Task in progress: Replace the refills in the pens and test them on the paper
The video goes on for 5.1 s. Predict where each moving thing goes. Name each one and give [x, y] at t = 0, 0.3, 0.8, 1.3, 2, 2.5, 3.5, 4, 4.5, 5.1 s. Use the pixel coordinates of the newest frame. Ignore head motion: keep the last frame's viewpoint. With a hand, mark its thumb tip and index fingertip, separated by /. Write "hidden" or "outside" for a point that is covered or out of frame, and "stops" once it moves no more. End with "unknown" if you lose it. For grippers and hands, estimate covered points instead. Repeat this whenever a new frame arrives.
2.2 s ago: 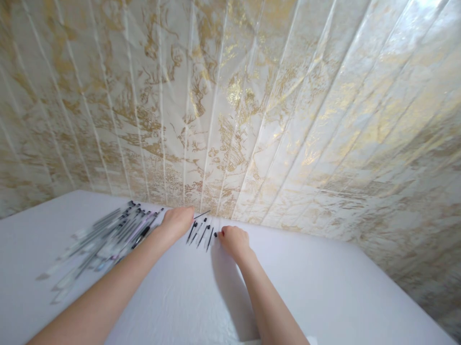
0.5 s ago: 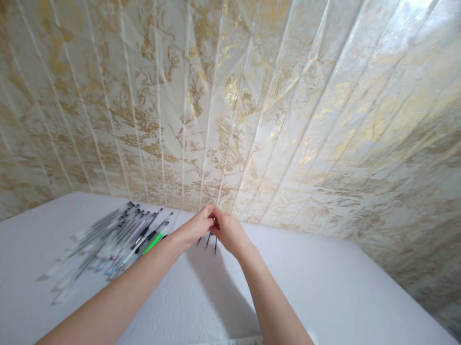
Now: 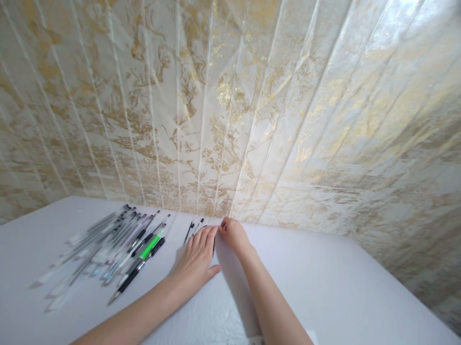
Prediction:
thin black pen refill: [214, 245] [215, 238] stops
left hand: [214, 264]/[218, 230] [212, 245]/[216, 223] [213, 251]/[215, 229] [212, 257]/[216, 237] [211, 255]/[214, 235] [204, 247]/[193, 220] [204, 246]/[192, 220] unknown
right hand: [222, 228]/[222, 228] [227, 232]/[222, 228] [228, 231]/[219, 226] [223, 238]/[219, 230] [222, 236]/[216, 233] [221, 231]/[217, 228] [222, 229]/[220, 232] [221, 202]/[219, 207] [224, 231]/[217, 243] [220, 248]/[217, 269]

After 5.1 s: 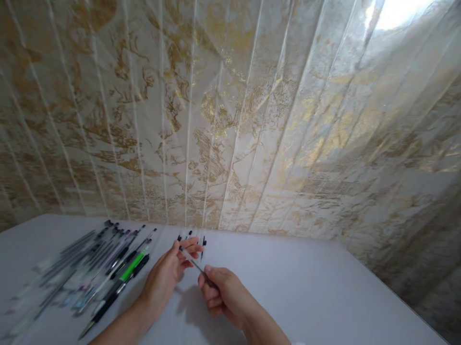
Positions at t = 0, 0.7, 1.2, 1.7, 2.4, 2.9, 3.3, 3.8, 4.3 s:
clear pen barrel: [197, 265] [186, 276] [188, 274] [194, 276] [196, 272] [223, 243] [218, 244] [213, 249] [209, 251]
small black pen tip: [181, 249] hidden hidden hidden [174, 261] [217, 223] [209, 226] [201, 230] [195, 242]
left hand: [182, 240]/[196, 241] [169, 253]/[177, 253] [170, 254]/[178, 253] [172, 257]/[181, 257] [172, 249]/[181, 255] [161, 240]/[167, 239] [175, 239]/[178, 239] [187, 235]/[189, 226] [198, 233]/[193, 240]
right hand: [206, 263]/[203, 286] [197, 273]/[198, 298] [198, 274]/[199, 288] [197, 280]/[205, 288] [206, 268]/[205, 286] [225, 253]/[221, 261] [221, 255]/[219, 262] [219, 255]/[213, 264] [216, 258]/[216, 265]

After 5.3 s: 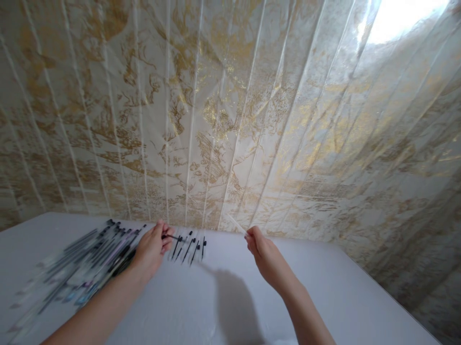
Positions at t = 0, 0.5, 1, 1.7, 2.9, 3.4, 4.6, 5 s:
clear pen barrel: [240, 228] [201, 240] [217, 249] [208, 245] [206, 251] stops
thin black pen refill: [174, 238] [179, 300] [167, 285] [171, 271] [209, 251] hidden [204, 255] [204, 255]
small black pen tip: hidden hidden hidden hidden [187, 246] hidden [210, 241] [209, 241]
left hand: [173, 215]/[168, 232] [206, 229]/[207, 245] [199, 226]/[196, 234] [190, 226]/[190, 229] [190, 242]/[195, 233] [197, 242]/[199, 232] [180, 224]/[180, 218] [149, 212]/[150, 204]
right hand: [247, 240]/[244, 244] [210, 255]/[203, 255] [218, 265]/[215, 261] [215, 244]/[210, 240] [218, 244]/[215, 252] [192, 252]/[185, 243] [220, 248]/[211, 242] [221, 246]/[211, 240]

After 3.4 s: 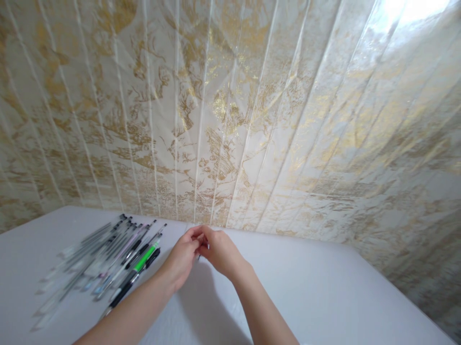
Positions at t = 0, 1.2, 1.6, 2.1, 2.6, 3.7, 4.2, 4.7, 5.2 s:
clear pen barrel: hidden hidden hidden hidden [102, 211] [195, 216] [198, 215] stops
left hand: [207, 238]/[208, 229] [190, 220]/[190, 214] [159, 207]/[160, 200] unknown
right hand: [202, 248]/[194, 239] [228, 245]/[219, 238] [230, 243]/[220, 236] [227, 240]/[218, 235] [223, 234]/[216, 231] [201, 223]/[197, 240] [205, 220]/[212, 235] [210, 217]/[210, 236] [212, 217]/[215, 229]

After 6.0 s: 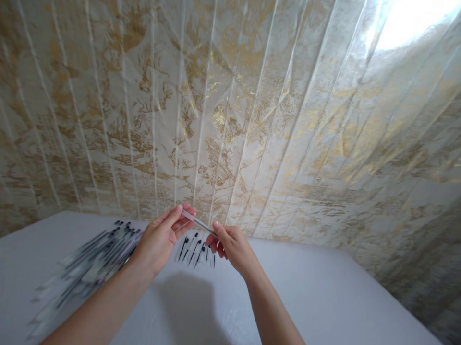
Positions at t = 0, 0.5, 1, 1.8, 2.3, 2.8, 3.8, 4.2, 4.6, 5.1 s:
clear pen barrel: [202, 225] [207, 225] [212, 231] [215, 218] [224, 247] [220, 252] stops
thin black pen refill: hidden hidden hidden [157, 209] [186, 248] [190, 256] [226, 257] [222, 258] stops
small black pen tip: hidden [179, 216] [193, 237] hidden hidden hidden hidden hidden hidden hidden
left hand: [184, 208]/[187, 207] [180, 217]/[183, 213] [193, 225]/[202, 224] [149, 191]/[150, 202] [191, 213]/[186, 232] [198, 221]/[192, 240] [211, 246]/[206, 256] [208, 271]/[210, 264] [209, 265]/[212, 257] [211, 266]/[212, 257]
right hand: [212, 223]/[209, 241] [213, 229]/[212, 235] [218, 235]/[215, 236] [222, 228]/[222, 236] [230, 246]/[232, 249] [226, 248]/[225, 255] [229, 251]/[227, 258] [227, 249]/[227, 251] [226, 248]/[226, 250] [226, 243]/[225, 248]

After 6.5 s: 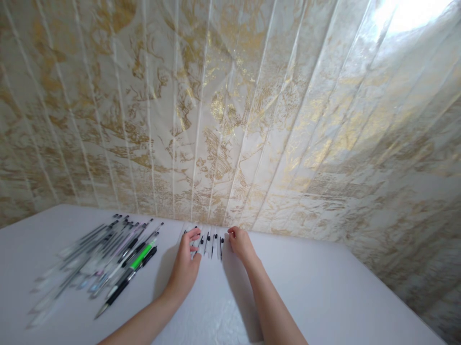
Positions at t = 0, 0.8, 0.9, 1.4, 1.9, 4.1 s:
left hand: [196, 254]/[199, 233] [199, 261]/[209, 238] [199, 260]/[208, 237] [199, 259]/[208, 238] [199, 260]/[207, 238] [224, 245]/[227, 246]
right hand: [233, 236]/[227, 234] [230, 246]/[227, 237] [229, 253]/[227, 239] [229, 247]/[222, 240] [229, 244]/[221, 238] [228, 227]/[216, 245]

